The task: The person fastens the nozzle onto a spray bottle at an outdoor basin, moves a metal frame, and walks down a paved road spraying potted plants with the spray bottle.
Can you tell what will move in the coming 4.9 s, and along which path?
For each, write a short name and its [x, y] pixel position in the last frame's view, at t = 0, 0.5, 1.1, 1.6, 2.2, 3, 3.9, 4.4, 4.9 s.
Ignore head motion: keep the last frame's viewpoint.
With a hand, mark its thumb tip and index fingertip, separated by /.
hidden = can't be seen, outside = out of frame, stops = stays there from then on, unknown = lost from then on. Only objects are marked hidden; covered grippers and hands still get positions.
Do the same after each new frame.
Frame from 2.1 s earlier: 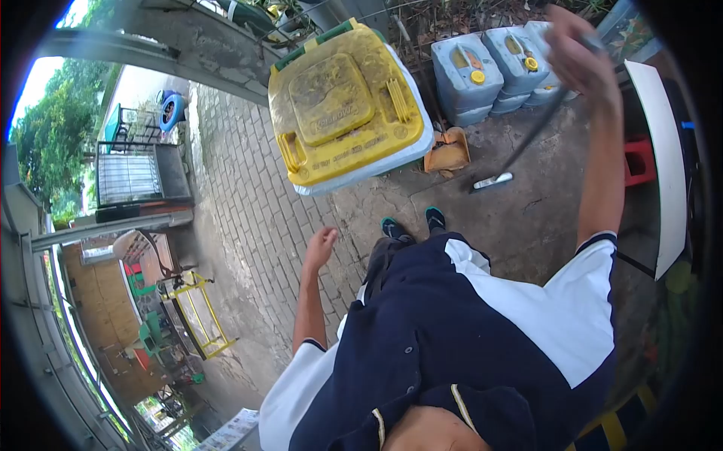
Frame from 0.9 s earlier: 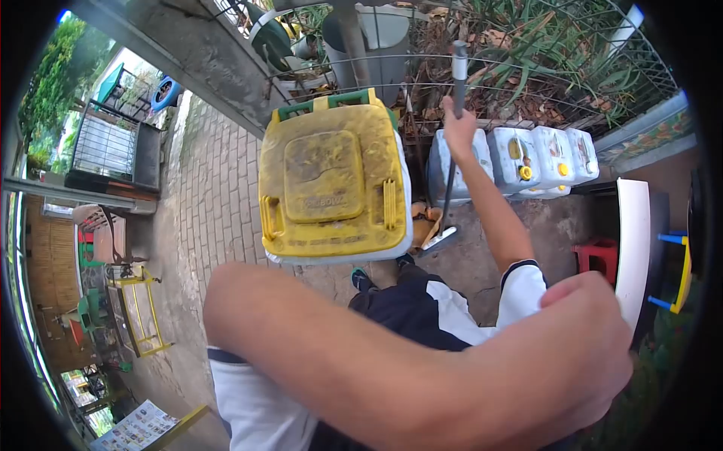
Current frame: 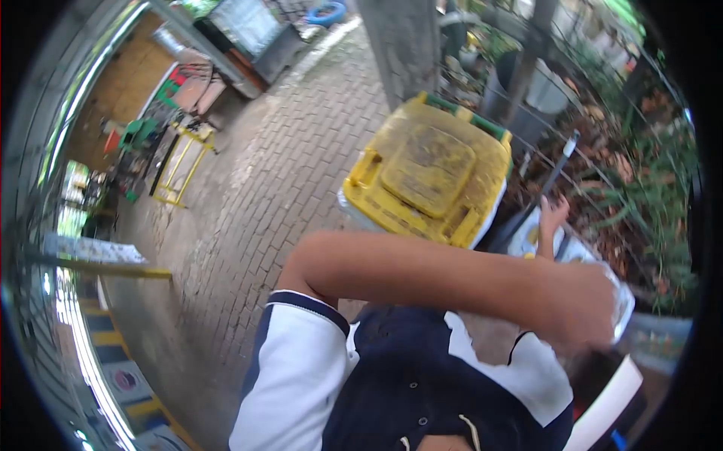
left hand: [555, 329]/[565, 318] [328, 273]/[309, 245] [169, 343]/[178, 316] [187, 330]/[191, 329] [170, 292]/[174, 296] [138, 242]/[142, 242] [119, 229]/[121, 228] [108, 215]/[110, 213] [107, 212]/[108, 210]
right hand: [545, 197]/[561, 196] [296, 242]/[274, 237] [237, 294]/[239, 283] [222, 250]/[228, 241] [206, 247]/[212, 248] [153, 194]/[154, 195] [129, 196]/[130, 197] [119, 185]/[120, 187] [115, 187]/[115, 187]

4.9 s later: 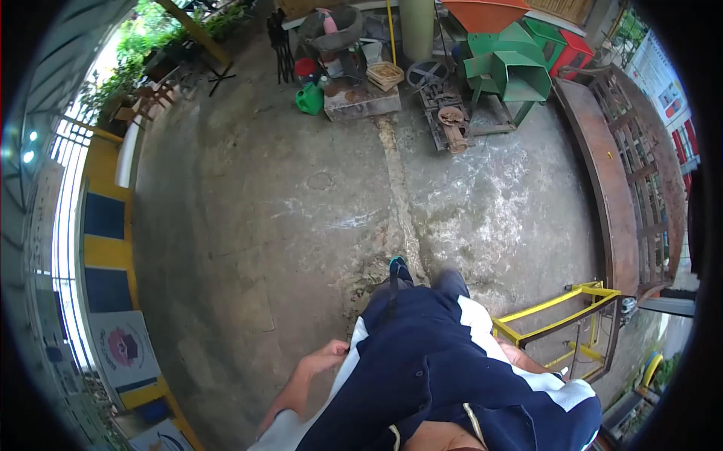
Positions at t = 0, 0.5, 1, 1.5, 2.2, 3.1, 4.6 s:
pink spray bottle body: [330, 26] [330, 26] [330, 26] [330, 26] [329, 24] outside outside
pink and teal spray nozzle: [325, 12] [325, 12] [325, 12] [325, 12] [327, 16] outside outside
left hand: [350, 359]/[358, 355] [307, 236]/[313, 245] [273, 159]/[276, 165] [315, 27]/[313, 18] [327, 28]/[333, 19] outside outside
right hand: [482, 350]/[478, 345] [444, 208]/[439, 205] [410, 119]/[409, 121] [337, 38]/[340, 38] [332, 35]/[335, 37] outside outside

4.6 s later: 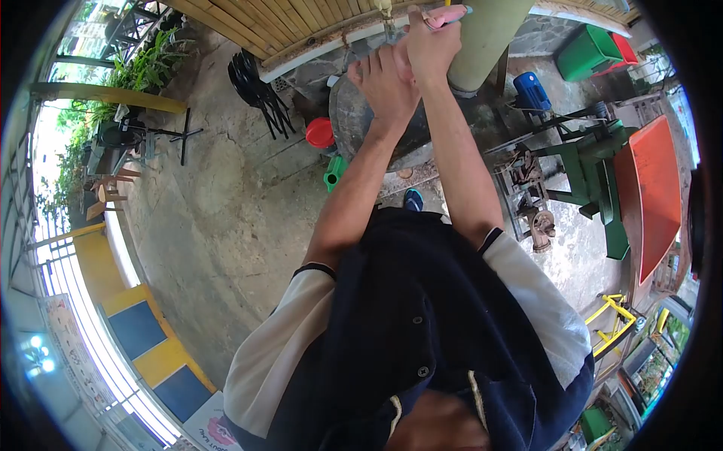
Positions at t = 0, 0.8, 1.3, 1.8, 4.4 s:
pink spray bottle body: [404, 65] [366, 75] [336, 62] [360, 67] hidden
pink and teal spray nozzle: [445, 16] [369, 28] [342, 21] [352, 21] hidden
left hand: [419, 64]/[396, 49] [384, 93]/[364, 63] [349, 78]/[331, 56] [374, 77]/[346, 55] unknown
right hand: [430, 13]/[432, 24] [364, 38]/[375, 32] [331, 44]/[368, 26] [315, 23]/[345, 14] unknown

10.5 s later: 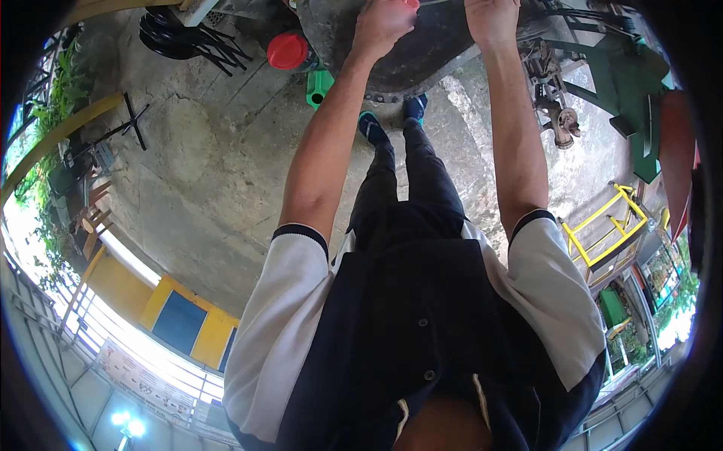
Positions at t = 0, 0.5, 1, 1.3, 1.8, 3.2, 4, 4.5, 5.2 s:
pink spray bottle body: [400, 10] [396, 9] [403, 10] [405, 10] [401, 14] [405, 21] [404, 21] [407, 32] [439, 78]
pink and teal spray nozzle: hidden hidden [431, 1] outside outside outside outside outside [479, 20]
left hand: [410, 26]/outside [417, 24]/outside [415, 27]/outside [419, 24]/outside [413, 25]/[398, 2] [427, 33]/[393, 7] [424, 27]/[396, 8] [420, 31]/[396, 13] [437, 86]/[430, 33]
right hand: outside outside [419, 2]/outside outside outside [416, 42]/[417, 25] [419, 42]/[425, 23] [401, 8]/outside [443, 56]/[424, 47]

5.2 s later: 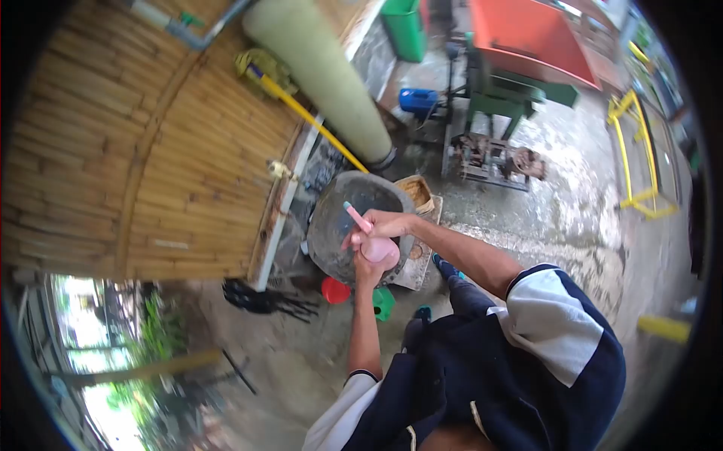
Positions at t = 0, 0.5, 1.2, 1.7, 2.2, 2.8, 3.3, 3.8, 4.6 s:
pink spray bottle body: [380, 251] [498, 319] [664, 352] hidden hidden hidden [688, 224] [687, 211] [680, 211]
pink and teal spray nozzle: [358, 218] [529, 290] hidden hidden hidden hidden [689, 211] [686, 200] [678, 197]
left hand: [391, 254]/[368, 232] [508, 325]/[506, 280] [653, 359]/[672, 333] [672, 254]/[671, 242] unknown
right hand: [355, 247]/[354, 247] [500, 306]/[500, 311] unknown

